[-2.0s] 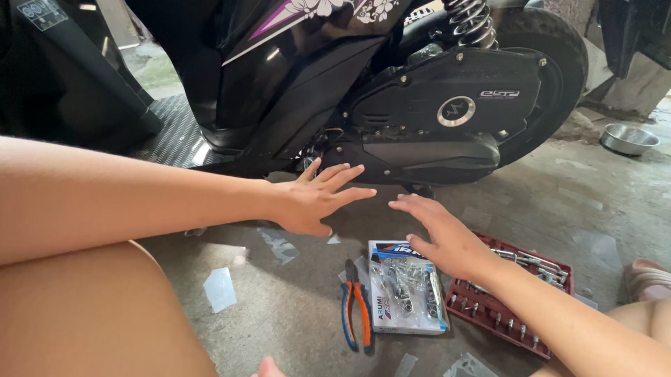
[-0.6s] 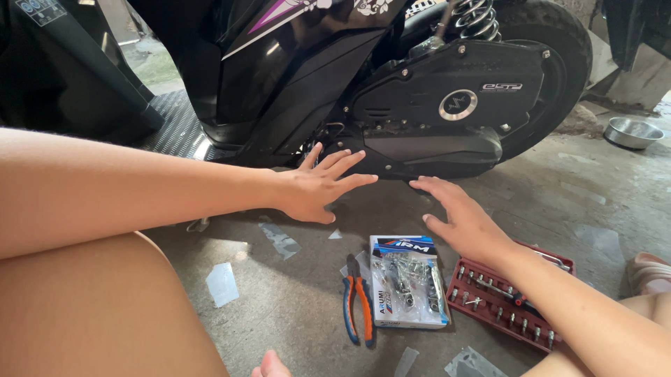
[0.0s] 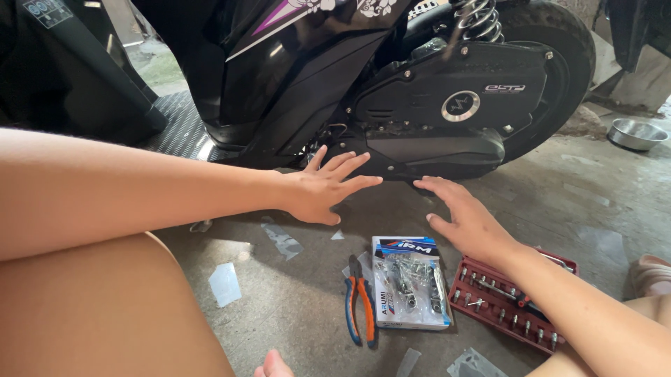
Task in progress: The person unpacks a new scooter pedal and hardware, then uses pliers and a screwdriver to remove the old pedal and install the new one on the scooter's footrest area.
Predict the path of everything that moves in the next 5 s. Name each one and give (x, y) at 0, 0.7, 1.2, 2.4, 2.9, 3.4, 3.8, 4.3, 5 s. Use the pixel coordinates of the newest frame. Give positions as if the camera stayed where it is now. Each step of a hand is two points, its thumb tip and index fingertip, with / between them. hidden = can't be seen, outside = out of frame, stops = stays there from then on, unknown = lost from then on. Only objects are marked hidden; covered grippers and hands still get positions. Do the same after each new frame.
clear plastic bag: (410, 288) (410, 288) (411, 280) (392, 200) (378, 206) (394, 198) (397, 203) (397, 212) (419, 206)
blue and white header card: (406, 247) (406, 247) (405, 241) (433, 151) (526, 178) (425, 251) stops
new chrome pedal: hidden hidden hidden (360, 202) (331, 212) (348, 202) (351, 210) (354, 219) hidden
new chrome pedal: hidden hidden hidden (405, 228) (350, 253) (375, 241) (389, 240) (388, 258) (418, 223)
small packet of screws: hidden hidden hidden (422, 186) (390, 212) (418, 193) (413, 190) (408, 201) hidden
left hand: (333, 224)/(379, 182) (384, 281)/(375, 281) (417, 298)/(410, 304) (404, 168)/(395, 190) (382, 197)/(370, 213) (394, 171)/(393, 191) (394, 189)/(388, 201) (389, 195)/(392, 199) (417, 187)/(380, 189)
right hand: (429, 219)/(417, 181) (441, 273)/(437, 276) (429, 286)/(433, 293) (458, 155)/(458, 161) (555, 184)/(551, 192) (449, 183)/(427, 199) (458, 175)/(435, 184) (449, 178)/(430, 193) (425, 184)/(425, 202)

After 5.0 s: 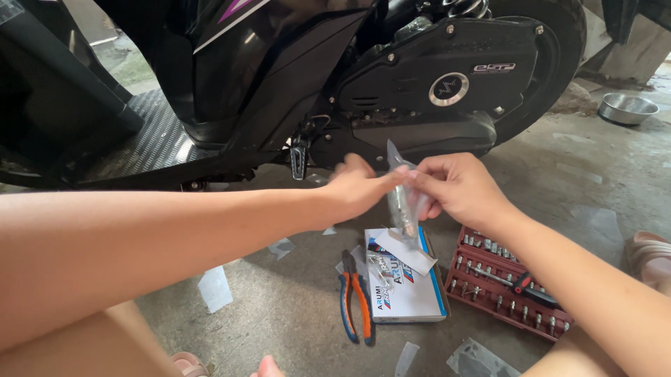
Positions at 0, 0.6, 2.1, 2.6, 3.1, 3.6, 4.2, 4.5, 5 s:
clear plastic bag: (404, 199) (402, 220) (394, 179) (400, 207) (402, 215) (402, 208) (406, 208) stops
new chrome pedal: hidden hidden hidden (378, 190) (381, 195) (390, 188) (400, 176) stops
new chrome pedal: (406, 215) (397, 243) (375, 208) (386, 237) (391, 246) (391, 241) (409, 243) (415, 247) (400, 245)
small packet of screws: hidden hidden (404, 175) (415, 202) (421, 216) (417, 211) (425, 204) (434, 203) (424, 210)
left hand: (403, 177)/(365, 180) (403, 180)/(403, 194) (367, 145)/(366, 183) (374, 172)/(383, 200) (380, 176)/(390, 204) (374, 171)/(387, 209) (361, 158)/(396, 203) (348, 166)/(387, 212) (362, 192)/(380, 210)
right hand: (411, 173)/(412, 192) (410, 172)/(411, 191) (433, 175)/(413, 159) (430, 177)/(409, 181) (417, 181)/(408, 189) (431, 171)/(420, 176) (440, 157)/(427, 161) (446, 161)/(437, 163) (447, 161)/(433, 168)

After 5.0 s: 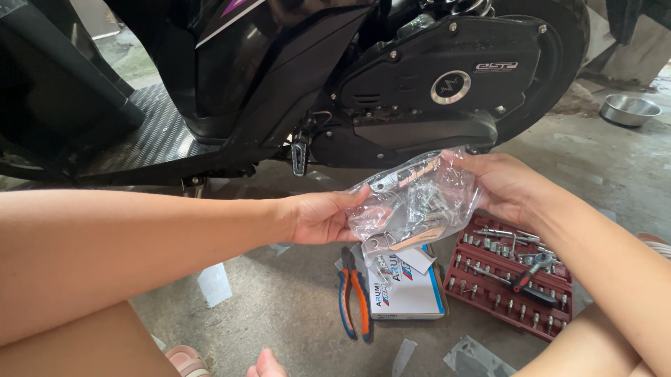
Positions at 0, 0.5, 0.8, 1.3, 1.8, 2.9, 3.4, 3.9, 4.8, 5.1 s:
clear plastic bag: (415, 203) (415, 202) (415, 202) (413, 202) (408, 205) (380, 273) stops
new chrome pedal: (406, 175) (411, 171) (412, 172) (414, 171) (417, 172) (328, 142) (311, 145) (312, 146) (304, 146) (316, 128)
new chrome pedal: (404, 237) (398, 237) (400, 240) (396, 239) (397, 240) (390, 295) stops
small packet of screws: (428, 204) (424, 200) (425, 201) (424, 203) (423, 207) hidden hidden hidden (407, 261) (407, 261)
left hand: (366, 186)/(384, 204) (361, 184)/(380, 199) (361, 182)/(384, 199) (357, 184)/(383, 199) (353, 194)/(379, 207) (313, 133)/(331, 142) (296, 130)/(321, 135) (311, 139)/(316, 146) (293, 161)/(295, 156) (293, 161)/(296, 156)
right hand: (452, 156)/(438, 163) (458, 157)/(442, 160) (459, 153)/(447, 161) (457, 152)/(444, 160) (460, 150)/(450, 154) (352, 151)/(346, 152) (322, 166)/(323, 169) (305, 162)/(313, 153) (304, 155)/(312, 147) (325, 131)/(327, 128)

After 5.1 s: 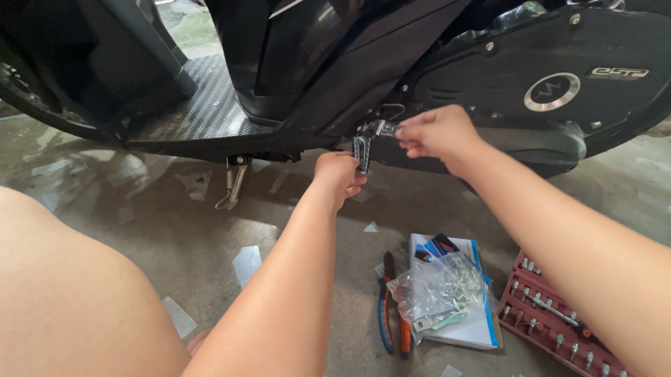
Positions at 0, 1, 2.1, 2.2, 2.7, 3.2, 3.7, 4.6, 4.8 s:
clear plastic bag: (437, 293) (437, 293) (437, 293) (437, 293) (438, 292) (453, 293) (452, 287) (430, 301) (409, 292)
new chrome pedal: (390, 129) (401, 110) (482, 110) (484, 111) (500, 236) (525, 261) (512, 272) (474, 264) (456, 253)
new chrome pedal: (439, 319) (439, 319) (439, 319) (439, 319) (435, 320) (441, 321) (438, 313) (413, 335) (397, 327)
left hand: (354, 161)/(355, 156) (341, 120)/(341, 129) (427, 108)/(428, 85) (430, 109)/(430, 87) (428, 253)/(412, 241) (419, 288)/(425, 286) (421, 283)/(420, 269) (422, 288)/(419, 287) (395, 277)/(398, 277)
right hand: (401, 133)/(401, 130) (431, 84)/(426, 99) (538, 112)/(527, 89) (539, 116)/(530, 91) (519, 223)/(515, 235) (538, 249)/(536, 265) (533, 255)/(527, 263) (456, 270)/(456, 268) (441, 260)/(437, 256)

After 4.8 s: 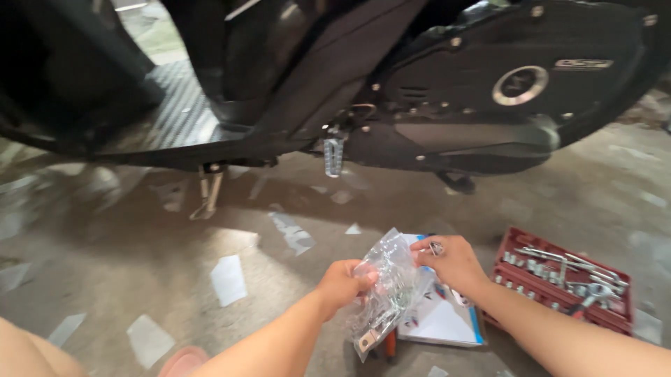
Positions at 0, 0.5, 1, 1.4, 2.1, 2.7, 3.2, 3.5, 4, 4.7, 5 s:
clear plastic bag: (388, 291) (331, 275) (277, 276) (322, 266) (400, 285) (414, 212) (443, 179) (450, 176) (478, 179) (446, 205) (350, 284)
new chrome pedal: (435, 249) (377, 228) (368, 245) (389, 257) (452, 297) (471, 248) (529, 224) (534, 237) (498, 279) (497, 279) (485, 290)
new chrome pedal: (379, 328) (323, 315) (271, 309) (314, 295) (406, 309) (413, 228) (449, 195) (450, 193) (483, 185) (471, 239) (458, 246)
left hand: (375, 276)/(378, 276) (317, 270)/(321, 270) (269, 275)/(278, 271) (315, 257)/(324, 259) (312, 245)/(370, 274) (394, 224)/(388, 211) (410, 177)/(406, 169) (414, 158)/(413, 163) (467, 124)/(458, 126) (400, 187)/(401, 192) (311, 297)/(317, 286)
right hand: (420, 258)/(416, 253) (364, 236)/(363, 236) (361, 242)/(364, 232) (368, 249)/(364, 253) (439, 256)/(436, 251) (468, 213)/(466, 213) (500, 186)/(495, 181) (503, 196)/(497, 191) (475, 221)/(458, 222) (483, 226)/(479, 243) (477, 240)/(469, 253)

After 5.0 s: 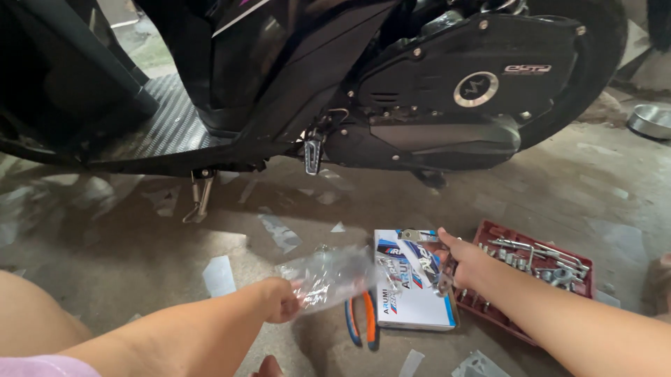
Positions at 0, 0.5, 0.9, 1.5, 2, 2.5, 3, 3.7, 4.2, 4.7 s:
clear plastic bag: (329, 279) (320, 302) stops
new chrome pedal: (447, 274) (339, 278) (321, 297) (327, 289) stops
new chrome pedal: (421, 237) (312, 267) (285, 260) (343, 207) (342, 152) (320, 147) (321, 170) (329, 165) (331, 164) (326, 160)
left hand: (294, 294)/(301, 284) (308, 258)/(311, 274) (281, 258)/(296, 262) (329, 199)/(341, 213) (308, 140)/(314, 140) (310, 142)/(314, 136) (306, 146)/(301, 142) (306, 151)/(317, 165) stops
right hand: (441, 232)/(434, 244) (331, 246)/(327, 259) (324, 275)/(322, 281) (364, 184)/(347, 200) (342, 164)/(344, 154) (317, 165)/(325, 161) (314, 170)/(332, 155) (328, 158)/(323, 155) (334, 165)/(324, 161) (324, 154)/(323, 160)

